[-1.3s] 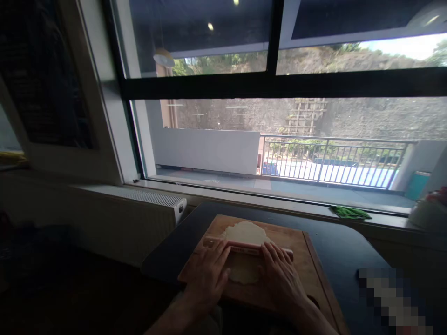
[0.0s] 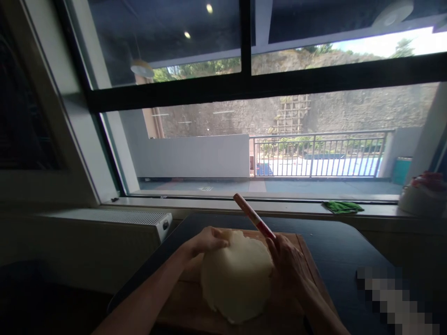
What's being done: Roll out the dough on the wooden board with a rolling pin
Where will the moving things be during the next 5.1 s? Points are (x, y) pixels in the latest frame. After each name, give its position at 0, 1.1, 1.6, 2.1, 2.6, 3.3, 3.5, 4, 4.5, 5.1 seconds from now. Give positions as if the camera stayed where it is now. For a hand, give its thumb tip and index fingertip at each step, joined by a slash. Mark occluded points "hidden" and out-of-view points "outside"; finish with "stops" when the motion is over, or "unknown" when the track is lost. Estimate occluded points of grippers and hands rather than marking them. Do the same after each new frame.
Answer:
wooden rolling pin with red label: (263, 227) (213, 265) (219, 254) (219, 254) (217, 267) (214, 271) (218, 259) (213, 270) (221, 249) (273, 273)
left hand: (230, 246)/(228, 248) (217, 247)/(217, 253) (219, 235)/(218, 244) (219, 230)/(219, 238) (217, 251)/(215, 261) (210, 276)/(216, 264) (215, 246)/(218, 243) (211, 274)/(215, 256) (219, 233)/(220, 233) (254, 243)/(253, 246)
right hand: (272, 240)/(272, 243) (245, 242)/(240, 240) (244, 235)/(241, 238) (243, 229)/(242, 234) (242, 248)/(242, 252) (236, 268)/(237, 266) (239, 242)/(241, 248) (242, 260)/(241, 259) (241, 229)/(244, 237) (297, 256)/(300, 270)

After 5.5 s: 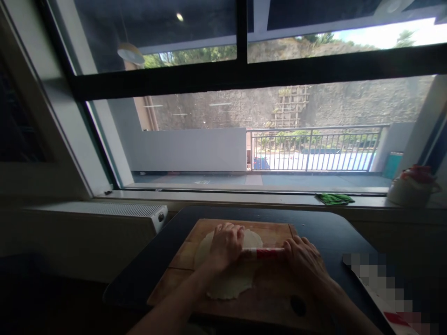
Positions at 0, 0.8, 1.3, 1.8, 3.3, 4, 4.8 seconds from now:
wooden rolling pin with red label: (265, 253) (265, 251) (263, 243) (261, 254) (258, 234) stops
left hand: (245, 230)/(243, 235) (243, 231)/(243, 232) (245, 228)/(244, 223) (243, 250)/(245, 240) (244, 221)/(241, 222) (243, 215)/(240, 215) (245, 220)/(240, 218)
right hand: (287, 243)/(287, 251) (282, 242)/(280, 236) (272, 229)/(272, 229) (276, 248)/(279, 235) (266, 221)/(266, 222) stops

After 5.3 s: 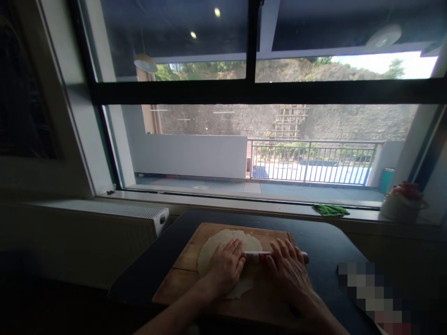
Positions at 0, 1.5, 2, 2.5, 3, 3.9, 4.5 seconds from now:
wooden rolling pin with red label: (261, 257) (259, 253) (263, 254) (263, 255) (257, 242) (257, 238) (260, 248)
flat round sheet of dough: (229, 262) (231, 263) (218, 256) stops
left hand: (245, 256)/(247, 242) (215, 235)/(212, 240) (225, 222)/(228, 213) (241, 248)/(241, 238) (241, 223)/(237, 225) (241, 217)/(236, 220) (250, 242)/(245, 232)
right hand: (269, 254)/(271, 242) (274, 258)/(266, 252) (274, 255)/(267, 254) (264, 246)/(263, 240) (254, 225)/(256, 227) (259, 223)/(260, 227) (266, 242)/(268, 233)

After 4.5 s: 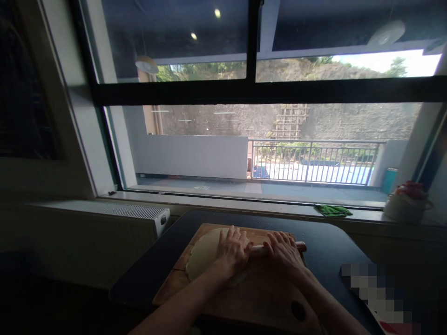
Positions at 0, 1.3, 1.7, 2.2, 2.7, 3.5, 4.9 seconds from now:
wooden rolling pin with red label: (262, 249) (258, 238) (263, 252) (256, 236) (265, 257) (268, 256) (219, 252)
left hand: (252, 243)/(246, 233) (245, 225)/(239, 223) (252, 257)/(250, 240) (240, 218)/(236, 213) (248, 265)/(246, 246) (242, 264)/(246, 252) (223, 240)/(223, 233)
right hand: (268, 244)/(269, 234) (259, 225)/(260, 229) (267, 252)/(269, 239) (254, 221)/(257, 223) (267, 263)/(269, 245) (273, 258)/(269, 249) (238, 241)/(238, 238)

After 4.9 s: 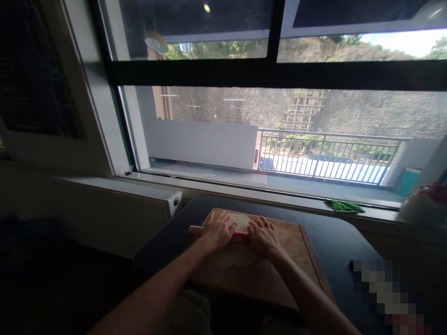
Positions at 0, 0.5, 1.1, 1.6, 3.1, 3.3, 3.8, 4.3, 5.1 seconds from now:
wooden rolling pin with red label: (231, 235) (228, 243) (234, 227) (236, 241) (272, 221) (272, 221) (265, 234) (261, 231) (260, 231)
flat round sheet of dough: (230, 240) (230, 240) (230, 240) (230, 240) (240, 245) (244, 243) (228, 241) stops
left hand: (235, 225)/(234, 219) (234, 242)/(234, 230) (237, 211)/(234, 207) (208, 225)/(213, 221) (226, 221)/(225, 226) (235, 212)/(234, 217) (236, 201)/(238, 202) (244, 218)/(239, 212) (246, 219)/(242, 213)
right hand: (250, 227)/(249, 225) (254, 244)/(252, 236) (252, 213)/(252, 215) (259, 247)/(253, 247) (289, 233)/(284, 228) (288, 233)/(283, 229) (292, 243)/(289, 242) (266, 222)/(266, 221) (263, 222)/(265, 222)

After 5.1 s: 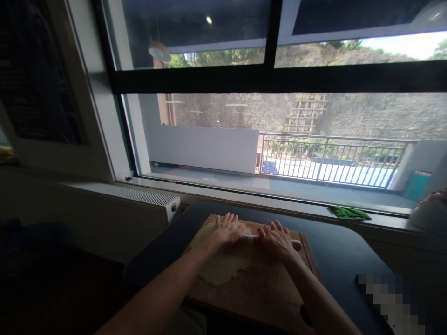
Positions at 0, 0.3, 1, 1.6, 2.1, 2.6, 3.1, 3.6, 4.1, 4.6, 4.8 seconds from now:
wooden rolling pin with red label: (258, 240) (261, 262) (258, 250) (256, 242) (258, 257) (254, 240) (262, 264) (254, 237) (260, 261) (255, 237) (258, 248)
left hand: (243, 227)/(240, 220) (241, 264)/(242, 246) (244, 241)/(240, 229) (244, 229)/(238, 219) (246, 264)/(247, 244) (244, 227)/(238, 218) (246, 272)/(248, 252) (241, 236)/(242, 221) (247, 261)/(248, 245) (236, 212)/(231, 208) (236, 224)/(231, 216)
right hand: (261, 231)/(263, 230) (267, 276)/(269, 252) (262, 243)/(263, 235) (257, 230)/(260, 225) (261, 263)/(266, 242) (255, 227)/(257, 228) (265, 276)/(266, 252) (254, 225)/(256, 227) (260, 274)/(266, 250) (252, 224)/(252, 224) (253, 241)/(256, 235)

